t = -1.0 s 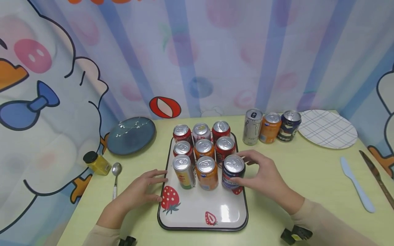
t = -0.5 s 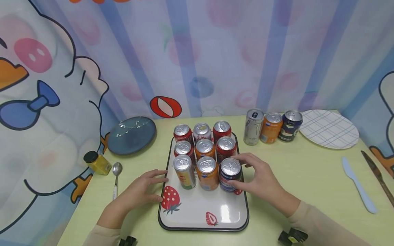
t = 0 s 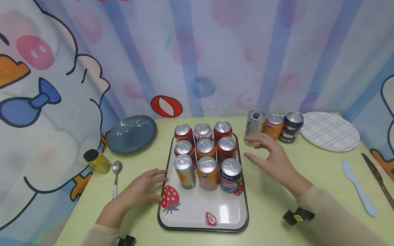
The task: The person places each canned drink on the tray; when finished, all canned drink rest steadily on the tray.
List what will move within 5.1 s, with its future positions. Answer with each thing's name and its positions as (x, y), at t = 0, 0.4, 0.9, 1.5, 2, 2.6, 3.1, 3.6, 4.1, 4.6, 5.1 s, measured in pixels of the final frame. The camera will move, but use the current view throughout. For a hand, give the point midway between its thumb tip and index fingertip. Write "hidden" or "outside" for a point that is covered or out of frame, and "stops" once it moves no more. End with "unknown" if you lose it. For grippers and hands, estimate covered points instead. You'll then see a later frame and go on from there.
tall silver can: (254, 126) (254, 126) (254, 129) (263, 159) (239, 192) (188, 193) (182, 194) stops
right hand: (241, 144) (253, 118) (252, 121) (259, 148) (237, 182) (188, 186) (182, 186) (214, 172) (261, 129) (267, 123) (267, 127)

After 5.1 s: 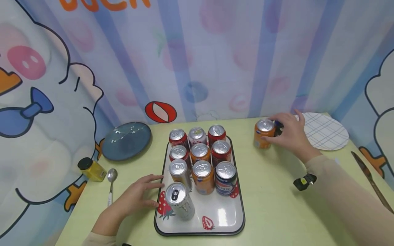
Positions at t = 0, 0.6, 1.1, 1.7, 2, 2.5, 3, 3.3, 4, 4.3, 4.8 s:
orange soda can: (264, 134) (264, 163) (248, 192) (214, 205) (206, 205) stops
dark navy can: (279, 128) (279, 128) (279, 128) (279, 128) (279, 128) (279, 128) (279, 128) (282, 129) (282, 134) (276, 146) (258, 182)
right hand: (260, 129) (259, 154) (242, 185) (211, 198) (204, 198) (212, 192) (260, 141) (279, 123) (276, 127) (271, 140) (255, 176)

